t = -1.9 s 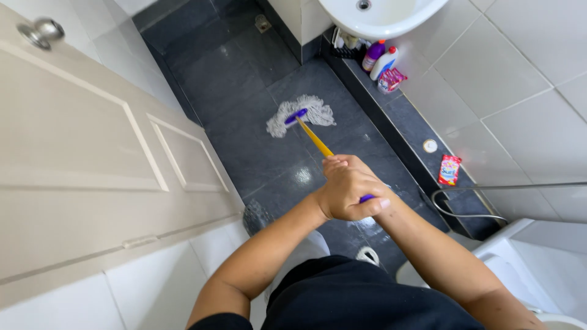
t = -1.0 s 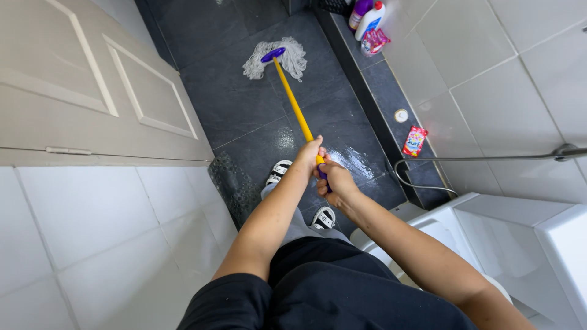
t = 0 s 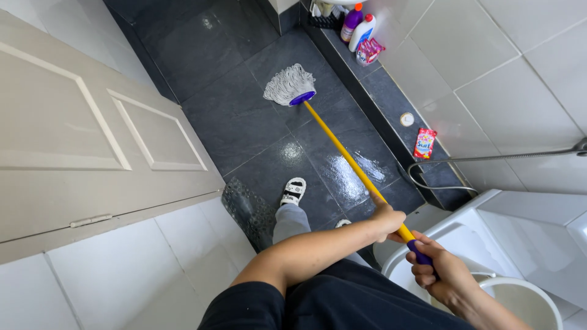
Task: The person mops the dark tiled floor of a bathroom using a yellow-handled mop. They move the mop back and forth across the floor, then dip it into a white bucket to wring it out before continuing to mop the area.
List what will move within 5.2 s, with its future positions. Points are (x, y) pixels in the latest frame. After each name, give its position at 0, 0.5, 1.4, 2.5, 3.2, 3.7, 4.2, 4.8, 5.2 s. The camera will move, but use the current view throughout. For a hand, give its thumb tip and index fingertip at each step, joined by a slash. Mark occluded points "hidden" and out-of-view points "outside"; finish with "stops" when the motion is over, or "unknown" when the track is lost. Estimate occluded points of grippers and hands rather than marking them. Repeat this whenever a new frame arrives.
yellow-handled string mop: (344, 153) (340, 120) (335, 90) (383, 145) (275, 110) (421, 159) (469, 193) (375, 76) (357, 77)
left hand: (400, 214)/(367, 193) (376, 171)/(355, 156) (345, 104)/(342, 112) (441, 173)/(428, 177) (308, 147)/(297, 144) (456, 197)/(434, 195) (496, 244)/(489, 241) (372, 131)/(365, 128) (334, 122)/(340, 116)
right hand: (417, 241)/(410, 231) (387, 194)/(382, 184) (345, 132)/(342, 126) (535, 197)/(506, 206) (328, 160)/(333, 179) (584, 251)/(570, 281) outside (434, 153)/(421, 165) (373, 139)/(375, 152)

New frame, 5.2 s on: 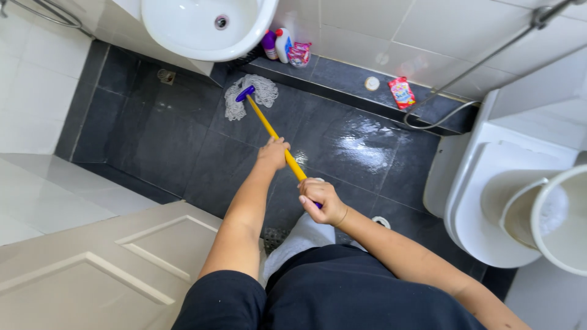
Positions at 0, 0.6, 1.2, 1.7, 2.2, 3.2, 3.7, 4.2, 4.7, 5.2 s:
yellow-handled string mop: (267, 125) (473, 177) (493, 181) (323, 131) (343, 141) (434, 168) (260, 115) (235, 111) (222, 96) (320, 141)
left hand: (286, 156)/(288, 147) (511, 201)/(493, 199) (545, 219)/(511, 220) (355, 158)/(340, 160) (374, 161)/(359, 163) (478, 199)/(454, 202) (300, 142)/(290, 140) (289, 140)/(279, 146) (266, 105)/(258, 115) (386, 158)/(368, 168)
right hand: (302, 195)/(311, 204) outside outside (399, 216)/(409, 224) (447, 216)/(451, 234) outside (312, 183)/(324, 190) (266, 184)/(278, 189) (247, 136)/(256, 141) (452, 217)/(443, 230)

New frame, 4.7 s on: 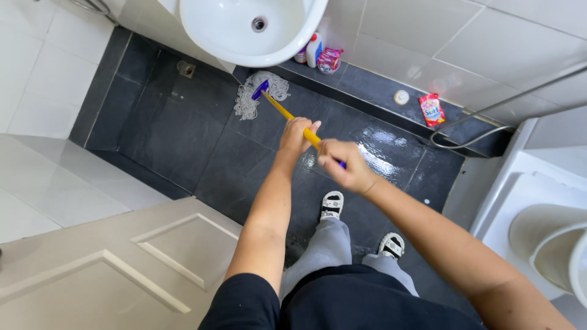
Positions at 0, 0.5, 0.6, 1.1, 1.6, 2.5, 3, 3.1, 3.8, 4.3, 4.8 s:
yellow-handled string mop: (284, 113) (390, 170) (418, 185) (428, 184) (291, 111) (358, 142) (577, 225) outside (514, 168) (481, 179) (577, 193)
left hand: (318, 122)/(308, 131) (449, 191)/(425, 199) (486, 214)/(461, 218) (498, 218)/(476, 219) (334, 126)/(328, 130) (397, 172)/(381, 169) outside/(569, 254) outside (473, 156)/(465, 157) (488, 177)/(475, 177) (582, 190)/(580, 187)
right hand: (321, 161)/(329, 166) (570, 279)/(550, 289) outside outside (357, 161)/(368, 171) (467, 206)/(463, 225) outside outside outside outside outside

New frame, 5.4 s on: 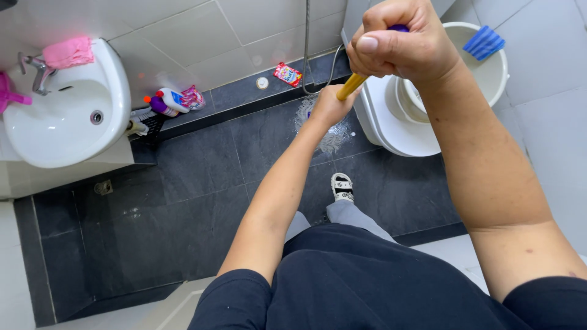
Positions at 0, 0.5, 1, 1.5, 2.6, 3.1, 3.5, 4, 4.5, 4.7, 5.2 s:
yellow-handled string mop: (341, 95) (234, 159) (272, 146) (332, 139) (143, 189) (259, 133) (329, 104) (295, 131) (238, 148) (274, 146) (360, 132)
left hand: (361, 88)/(352, 98) (269, 136)/(267, 142) (321, 133)/(317, 136) (380, 138)/(385, 137) (203, 183)/(198, 184) (320, 123)/(316, 132) (391, 112)/(380, 121) (349, 140)/(349, 138) (300, 145)/(291, 156) (334, 149)/(324, 158) (411, 161)/(397, 166)
right hand: (367, 44)/(395, 57) (282, 102)/(304, 112) (363, 101)/(386, 118) (484, 110)/(497, 121) (180, 201)/(195, 207) (362, 108)/(376, 135) (419, 108)/(430, 137) (430, 120)/(427, 139) (362, 139)/(364, 162) (403, 161)/(399, 187) (477, 216)/(468, 235)

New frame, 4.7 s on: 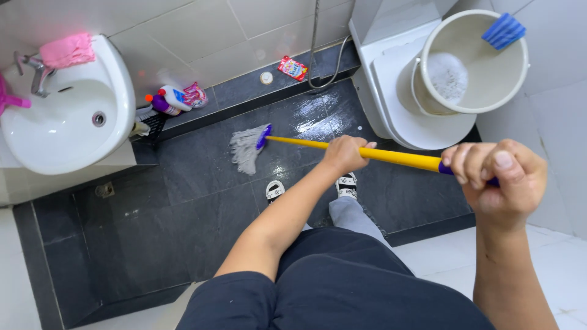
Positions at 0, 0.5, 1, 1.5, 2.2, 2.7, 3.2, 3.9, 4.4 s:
yellow-handled string mop: (317, 144) (411, 125) (392, 121) (276, 146) (259, 166) (184, 193) (173, 194) (194, 203) (136, 215)
left hand: (374, 145)/(362, 155) (459, 155)/(442, 161) (450, 138)/(439, 144) (328, 139)/(318, 148) (326, 159)/(319, 168) (249, 185)/(245, 187) (239, 184)/(237, 187) (260, 186)/(255, 190) (205, 197)/(201, 200)
right hand: (504, 158)/(491, 187) outside/(577, 240) outside/(583, 202) (395, 136)/(402, 149) (365, 164)/(381, 181) (247, 198)/(261, 209) (230, 203)/(240, 216) (253, 199)/(270, 209) (167, 236)/(183, 241)

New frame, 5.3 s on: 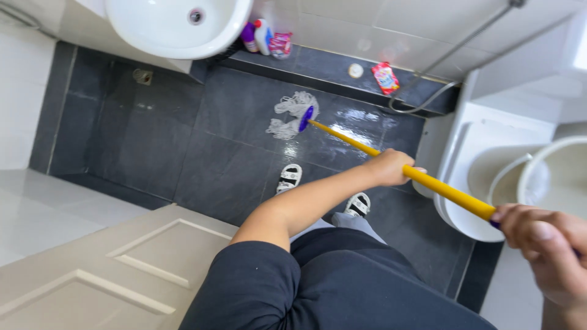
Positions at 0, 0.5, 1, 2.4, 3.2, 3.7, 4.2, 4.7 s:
yellow-handled string mop: (362, 148) (444, 152) (477, 160) (459, 155) (279, 129) (364, 158) (551, 204) (522, 191)
left hand: (424, 171)/(404, 173) (507, 180)/(479, 184) (505, 194)/(477, 193) (525, 188)/(504, 191) (312, 150)/(300, 148) (387, 173)/(370, 176) (564, 229)/(528, 223) (561, 219)/(527, 220)
right hand: (539, 225)/(532, 252) outside outside outside (368, 181)/(366, 197) (492, 238)/(490, 262) outside outside

